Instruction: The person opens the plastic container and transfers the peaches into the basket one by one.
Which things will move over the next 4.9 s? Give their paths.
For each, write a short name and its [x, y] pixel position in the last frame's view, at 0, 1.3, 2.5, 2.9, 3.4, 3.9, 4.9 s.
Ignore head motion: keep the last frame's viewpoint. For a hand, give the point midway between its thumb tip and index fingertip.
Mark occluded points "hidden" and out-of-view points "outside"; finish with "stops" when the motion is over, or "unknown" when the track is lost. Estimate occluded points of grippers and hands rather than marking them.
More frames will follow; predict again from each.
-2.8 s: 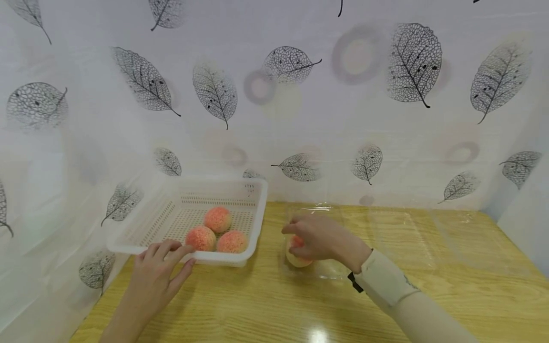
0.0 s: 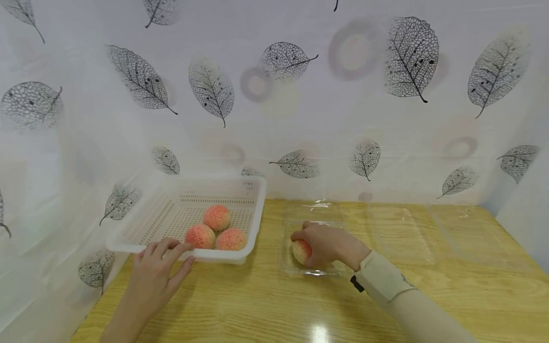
pink and yellow peach: [303, 251] [303, 247] [303, 230] [301, 226] [299, 224] [296, 220] [287, 214]
right hand: [299, 253] [301, 247] [300, 232] [298, 228] [294, 225] [292, 222] [282, 216]

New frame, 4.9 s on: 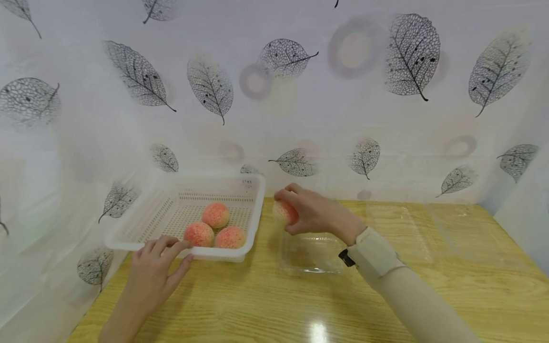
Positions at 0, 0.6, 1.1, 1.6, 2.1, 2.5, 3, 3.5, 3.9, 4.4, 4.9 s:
pink and yellow peach: [287, 212] [275, 207] [268, 203] [255, 200] [248, 199] [243, 197] [236, 201] [237, 207] [238, 210] stops
right hand: [281, 215] [271, 208] [262, 204] [250, 202] [242, 200] [239, 199] [232, 205] [233, 208] [233, 211] [232, 215] [233, 215]

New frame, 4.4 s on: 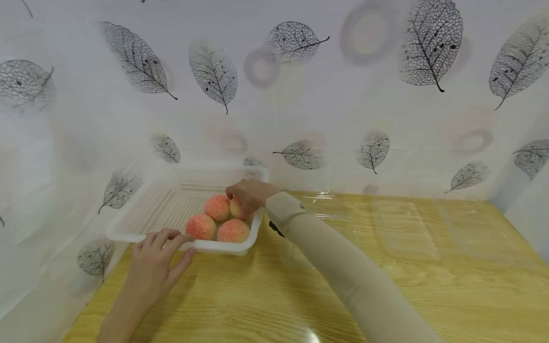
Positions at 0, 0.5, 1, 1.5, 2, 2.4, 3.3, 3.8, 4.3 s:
right hand: [235, 209] [236, 209] [234, 208] [240, 200] [247, 204] [265, 213] [347, 234] [403, 243] unknown

